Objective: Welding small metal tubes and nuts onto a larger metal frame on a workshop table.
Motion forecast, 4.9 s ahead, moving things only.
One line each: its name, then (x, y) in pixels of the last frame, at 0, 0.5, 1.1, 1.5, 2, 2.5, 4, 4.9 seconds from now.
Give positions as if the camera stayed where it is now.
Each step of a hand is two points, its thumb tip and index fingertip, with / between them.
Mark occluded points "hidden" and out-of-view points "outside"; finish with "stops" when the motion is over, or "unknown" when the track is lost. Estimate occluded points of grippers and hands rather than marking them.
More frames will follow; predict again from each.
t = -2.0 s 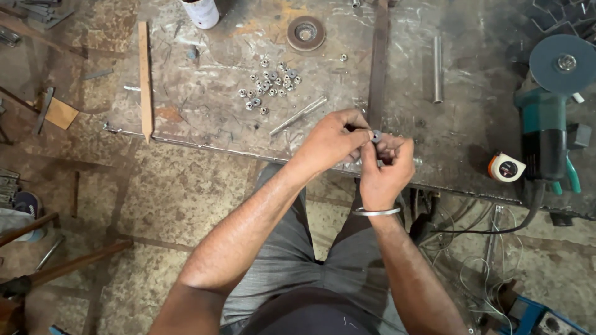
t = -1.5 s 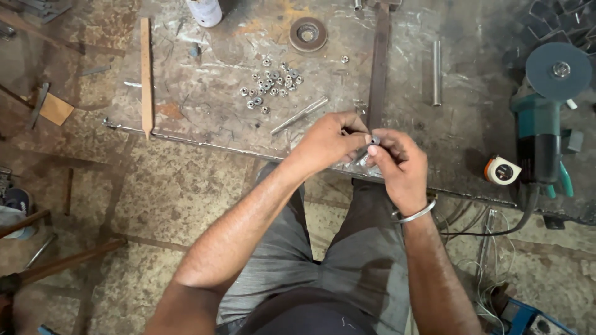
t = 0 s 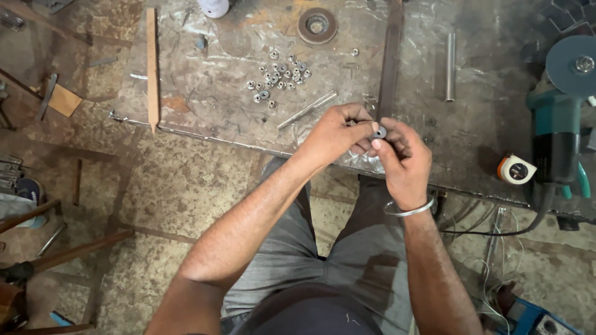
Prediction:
MIG welding torch: hidden hidden (430, 222) (434, 241) (462, 233) (432, 217) (419, 214) (429, 215)
right hand: (376, 142)/(383, 123) (399, 169)/(411, 148) (426, 227)/(436, 225) (418, 250)/(419, 249) (459, 258)/(448, 255) (436, 244)/(425, 253) (424, 245)/(413, 235) (432, 240)/(423, 241)

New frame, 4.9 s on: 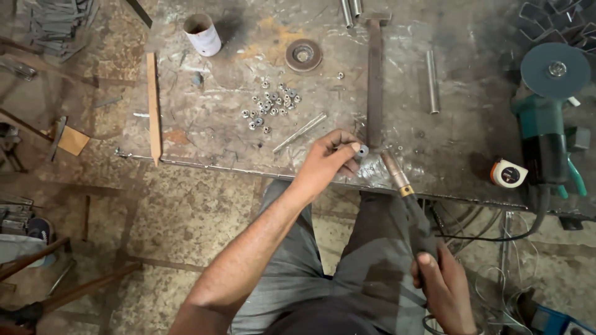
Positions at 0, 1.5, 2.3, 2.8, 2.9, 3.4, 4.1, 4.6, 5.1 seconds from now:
short steel tube with round nut on its end: (361, 152) (369, 141) stops
MIG welding torch: (419, 226) (427, 206) (415, 195) (414, 192) (414, 192) (413, 192) (418, 193) (417, 195) (413, 193)
left hand: (355, 145)/(360, 146) (350, 153)/(348, 140) (343, 151)/(347, 138) (343, 151)/(347, 138) (343, 151)/(347, 138) (350, 152)/(344, 147) (350, 154)/(345, 141) (350, 150)/(348, 136) (343, 150)/(347, 136)
right hand: (424, 251)/(417, 253) (429, 230)/(422, 232) (418, 218)/(414, 230) (416, 215)/(413, 226) (416, 215)/(412, 225) (414, 214)/(411, 224) (420, 218)/(414, 222) (421, 220)/(415, 231) (417, 218)/(413, 230)

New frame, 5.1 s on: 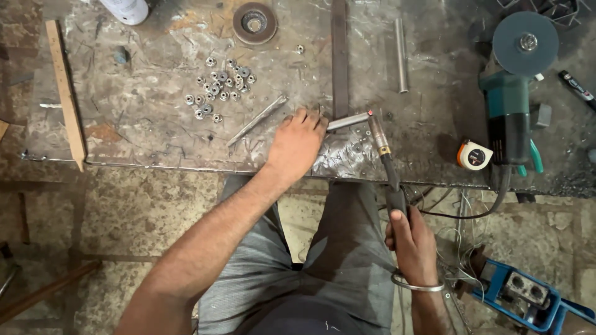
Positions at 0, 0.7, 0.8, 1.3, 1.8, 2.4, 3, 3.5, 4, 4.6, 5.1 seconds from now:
left hand: (316, 137)/(321, 120) (317, 137)/(320, 128) (316, 137)/(319, 131) (318, 137)/(320, 130) (316, 136)/(317, 131) (322, 132)/(320, 119) (318, 138)/(321, 122) stops

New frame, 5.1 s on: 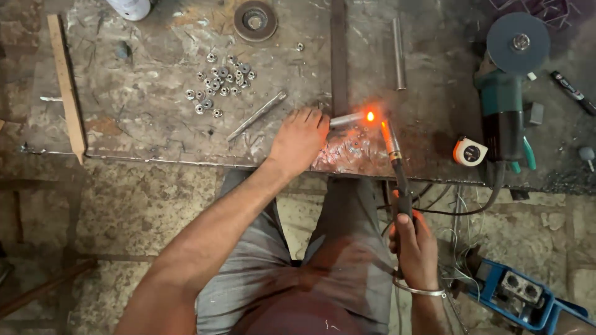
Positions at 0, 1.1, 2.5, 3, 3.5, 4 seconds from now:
MIG welding torch: (402, 186) (393, 186) (390, 183) (393, 181) (402, 183) (395, 183)
right hand: (403, 214)/(395, 209) (397, 213)/(392, 226) (393, 209)/(389, 219) (395, 210)/(390, 213) (403, 212)/(396, 223) (400, 212)/(395, 223)

